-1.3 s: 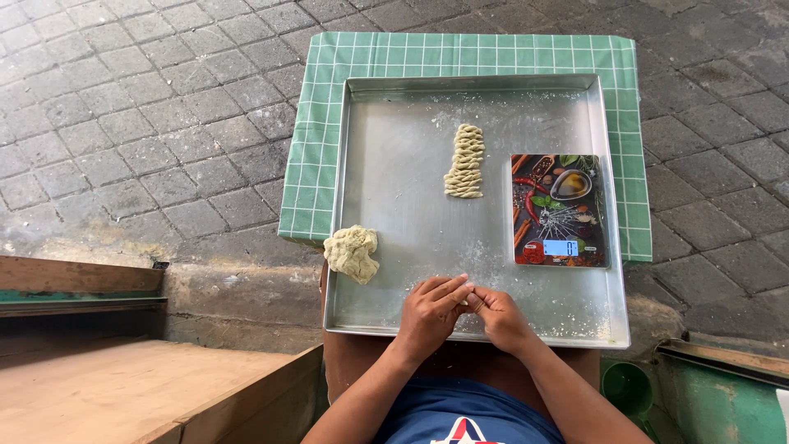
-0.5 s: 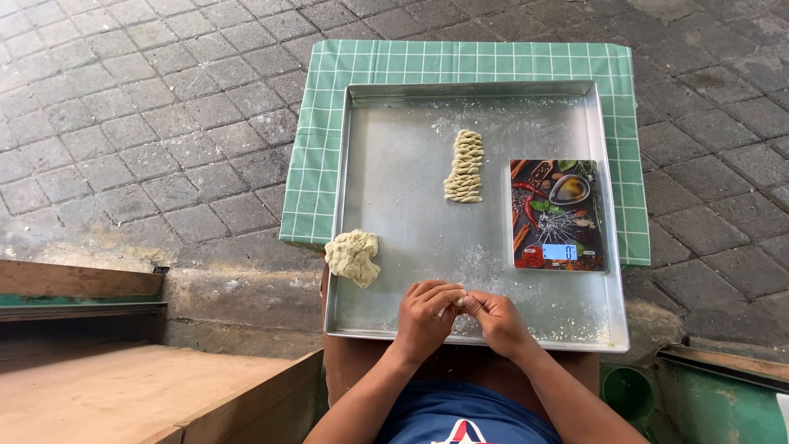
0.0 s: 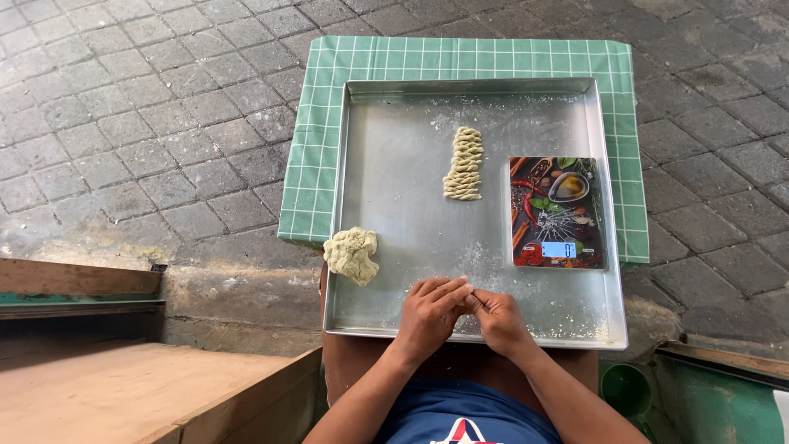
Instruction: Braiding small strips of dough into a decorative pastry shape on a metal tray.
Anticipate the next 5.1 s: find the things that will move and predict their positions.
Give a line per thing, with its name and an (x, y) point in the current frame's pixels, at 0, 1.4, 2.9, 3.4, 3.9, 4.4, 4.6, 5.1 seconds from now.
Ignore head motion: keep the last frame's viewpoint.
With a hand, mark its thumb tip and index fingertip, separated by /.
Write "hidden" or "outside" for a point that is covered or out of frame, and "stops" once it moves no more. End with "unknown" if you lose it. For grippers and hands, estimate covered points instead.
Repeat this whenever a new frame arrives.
right hand: (462, 295)/(457, 311) (460, 297)/(460, 304) (453, 298)/(458, 308) (458, 292)/(451, 290) (456, 293)/(451, 292) (458, 291)/(446, 294) (453, 293)/(450, 292) (469, 292)/(462, 282)

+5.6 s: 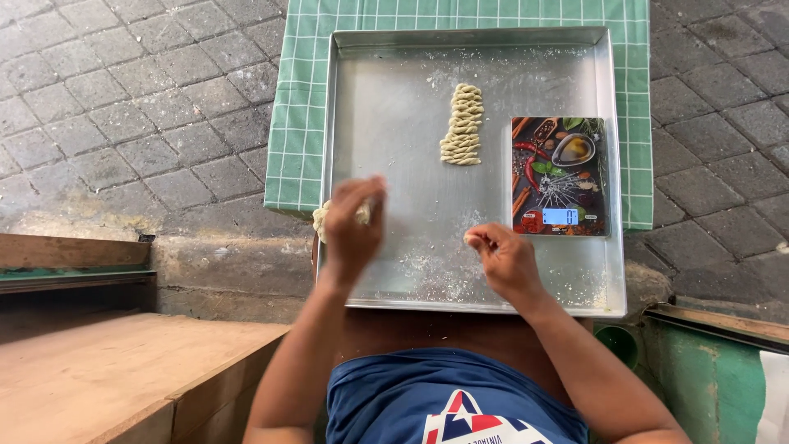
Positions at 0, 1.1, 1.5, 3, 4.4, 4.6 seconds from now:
left hand: (380, 189)/(386, 187) (342, 131)/(319, 122) (343, 131)/(321, 126) stops
right hand: (465, 239)/(465, 240) (453, 224)/(456, 227) (452, 223)/(455, 222) (449, 221)/(461, 215) (460, 227)/(466, 232) (467, 218)/(468, 223)

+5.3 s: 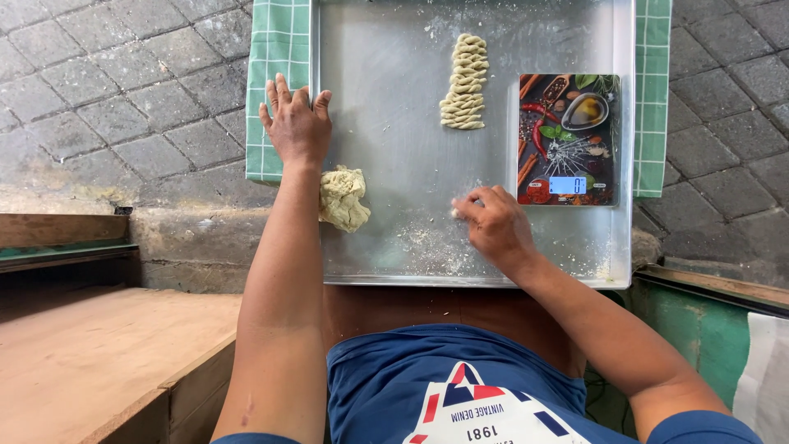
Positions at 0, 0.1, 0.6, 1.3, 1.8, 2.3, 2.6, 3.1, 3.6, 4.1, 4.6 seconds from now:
left hand: (325, 91)/(309, 91) (325, 91)/(308, 91) (326, 91)/(311, 93) (326, 91)/(302, 81) (326, 90)/(298, 77) (333, 93)/(290, 69) (334, 91)/(290, 66) (331, 95)/(310, 58) stops
right hand: (459, 213)/(453, 203) (460, 211)/(456, 189) (416, 218)/(436, 171) (408, 229)/(412, 162) (401, 210)/(405, 140) (396, 201)/(396, 136) (403, 217)/(395, 151) (403, 232)/(391, 170) (404, 238)/(393, 176) (391, 207)/(383, 139) (418, 202)/(434, 162)

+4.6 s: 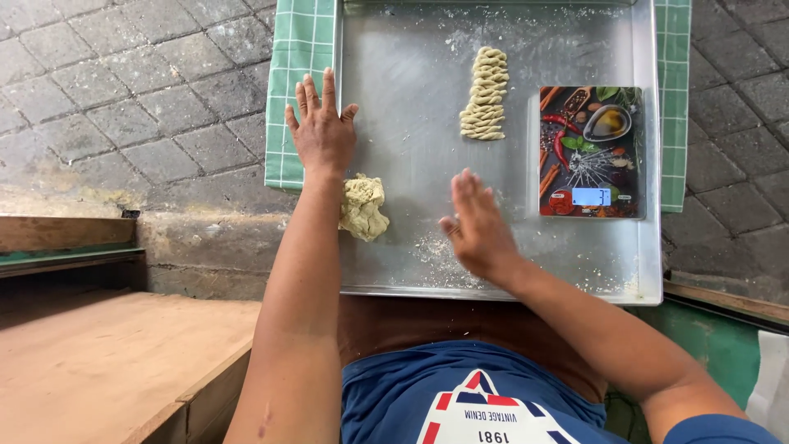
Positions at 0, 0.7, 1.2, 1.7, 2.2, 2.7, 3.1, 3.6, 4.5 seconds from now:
right hand: (441, 217)/(456, 177) (419, 241)/(433, 181) (404, 211)/(420, 154) (400, 185)/(419, 125) (395, 184)/(411, 126) (404, 205)/(408, 148) (420, 244)/(419, 189) (414, 240)/(416, 186) (391, 195)/(401, 135)

